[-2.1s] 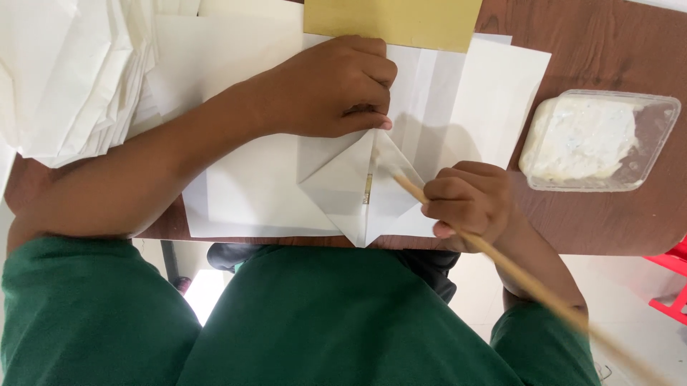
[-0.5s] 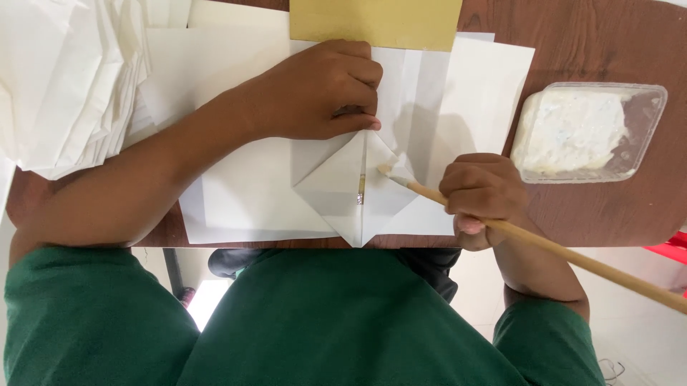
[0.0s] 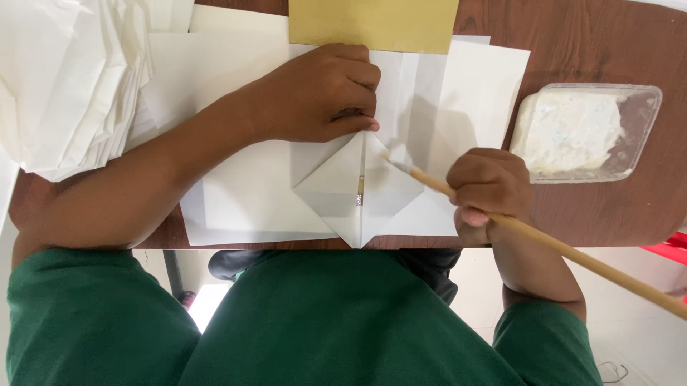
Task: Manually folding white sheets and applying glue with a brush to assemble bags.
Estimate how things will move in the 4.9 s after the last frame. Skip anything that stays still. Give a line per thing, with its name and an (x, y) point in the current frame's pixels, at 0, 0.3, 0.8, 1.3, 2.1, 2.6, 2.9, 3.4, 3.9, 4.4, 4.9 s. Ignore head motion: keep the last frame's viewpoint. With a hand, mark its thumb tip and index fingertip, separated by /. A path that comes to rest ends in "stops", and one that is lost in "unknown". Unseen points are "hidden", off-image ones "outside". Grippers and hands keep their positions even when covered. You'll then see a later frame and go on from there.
wooden glue brush: (537, 236) (557, 216) (648, 234) (565, 266) (582, 158) (561, 140) (581, 134) (575, 124) stops
white paper bag with folded base: (365, 143) (366, 142) (404, 145) (404, 145) (404, 145) (404, 145) (404, 145) (404, 145) (366, 143) stops
left hand: (379, 128)/(358, 121) (379, 128)/(359, 122) (465, 194)/(481, 158) (521, 231)/(521, 230) (594, 117)/(594, 131) (598, 77)/(591, 99) (542, 106)/(543, 103) (353, 130)/(342, 126) (339, 172)/(322, 166) (332, 165)/(311, 169) (337, 167)/(324, 165)
right hand: (470, 212)/(455, 200) (488, 203)/(471, 191) (567, 215)/(564, 190) (563, 279)/(549, 241) (636, 200)/(640, 194) (620, 192)/(640, 186) (623, 198)/(632, 186) (610, 244)/(589, 258) (385, 176)/(396, 153) (396, 171)/(401, 169) (405, 170)/(402, 169)

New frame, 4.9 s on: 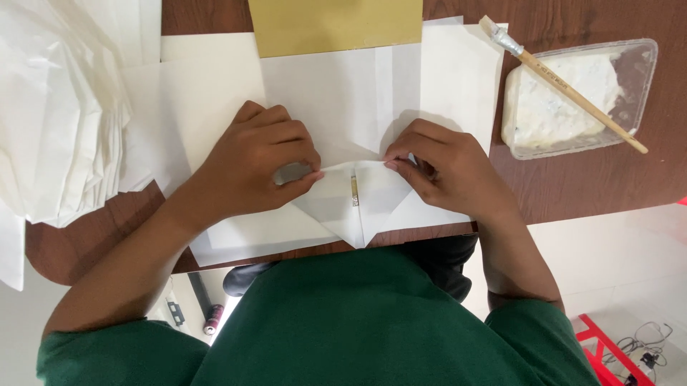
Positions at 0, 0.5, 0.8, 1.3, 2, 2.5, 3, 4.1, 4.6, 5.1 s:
left hand: (322, 169)/(308, 169) (319, 169)/(312, 170) (322, 169)/(314, 171) (320, 176)/(315, 173) (324, 183)/(306, 171) (329, 177)/(307, 171) (328, 173)/(308, 170) (324, 185)/(337, 172) (326, 186)/(338, 171) (353, 183)/(328, 174)
right hand: (392, 161)/(389, 161) (387, 159)/(376, 164) (364, 181)/(369, 179) (361, 190)/(363, 195) (354, 194)/(363, 199) (367, 204)/(380, 201) (379, 165)/(375, 160) (357, 240)/(350, 178) (354, 276)/(345, 207) (362, 230)/(375, 172)

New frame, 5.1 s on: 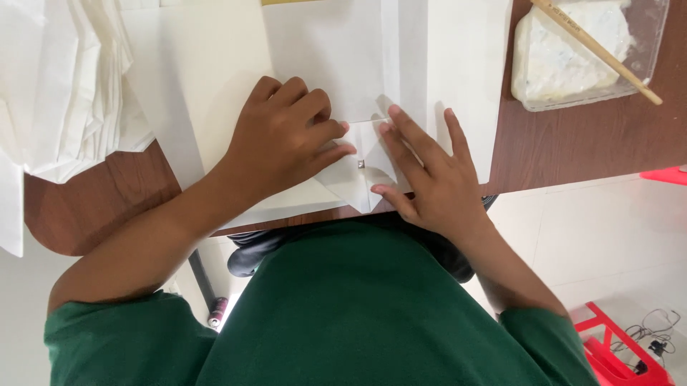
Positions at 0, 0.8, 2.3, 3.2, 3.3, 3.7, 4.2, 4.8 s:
white paper bag with folded base: (350, 94) (348, 92) (353, 101) (346, 75) stops
left hand: (357, 143)/(332, 132) (327, 123)/(319, 124) (294, 60)/outside (313, 99)/(322, 93) (314, 112)/(322, 109) (335, 190)/(332, 180) (336, 173)/(339, 162) (332, 167)/(351, 151)
right hand: (367, 188)/(380, 127) (373, 175)/(380, 132) (395, 168)/(405, 133) (371, 205)/(373, 209) (374, 205)/(376, 208) (370, 171)/(374, 167) (374, 153)/(388, 158) (375, 144)/(398, 140)

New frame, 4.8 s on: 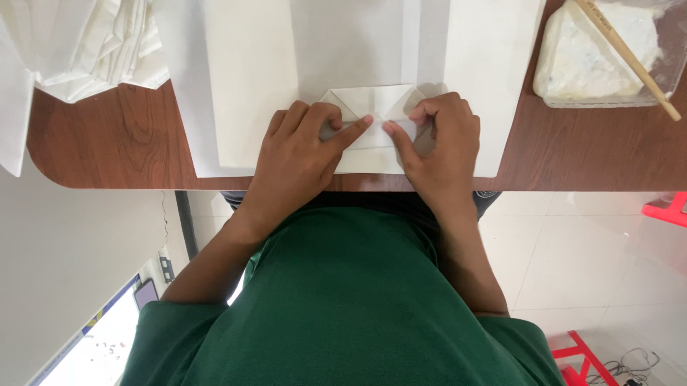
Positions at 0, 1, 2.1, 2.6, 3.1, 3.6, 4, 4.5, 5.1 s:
wooden glue brush: (610, 38) (610, 38) outside outside (664, 211) (682, 187) outside outside outside
white paper bag with folded base: (371, 56) (371, 62) (339, 51) (315, 40) stops
clear plastic glue tub: (609, 53) (609, 53) (609, 53) (609, 53) (626, 57) (604, 53) (597, 54) (590, 57) (603, 55)
left hand: (343, 139)/(364, 124) (373, 178)/(353, 99) (432, 134)/(437, 119) (554, 126)/outside (561, 114)/(638, 9) (539, 123)/outside (530, 126)/outside (524, 129)/(579, 1) (540, 124)/outside
right hand: (390, 121)/(413, 120) (369, 179)/(405, 108) outside outside outside/(681, 163) outside/(685, 149) outside outside outside

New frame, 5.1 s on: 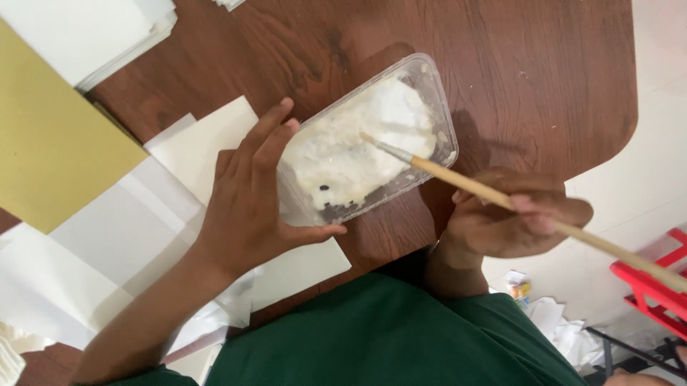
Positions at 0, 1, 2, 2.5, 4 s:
wooden glue brush: (526, 210) (473, 290) outside outside outside
clear plastic glue tub: (365, 143) (350, 154) stops
left hand: (348, 232)/(293, 126) (191, 308)/(146, 286) (171, 306)/(174, 292) stops
right hand: (536, 220)/(523, 205) (480, 314)/(459, 284) outside/(268, 379) outside/(262, 373) outside

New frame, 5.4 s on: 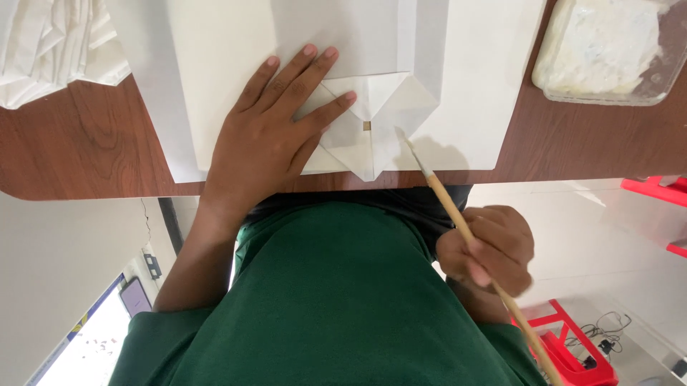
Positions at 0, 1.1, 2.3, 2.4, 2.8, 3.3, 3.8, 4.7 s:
wooden glue brush: (485, 268) (481, 275) (505, 281) (485, 272) (503, 279) (502, 280) (506, 257) (572, 226)
left hand: (325, 112)/(353, 90) (321, 111)/(350, 91) (321, 120)/(347, 98) (322, 121)/(346, 98) (322, 122)/(348, 97) (317, 122)/(348, 99) (316, 124)/(347, 100) (322, 141)/(345, 119)
right hand: (477, 264)/(472, 241) (440, 241)/(429, 229) (469, 258)/(452, 238) (435, 241)/(417, 216) (457, 253)/(451, 230) (461, 244)/(448, 223) (457, 229)/(433, 210) (526, 204)/(525, 202)

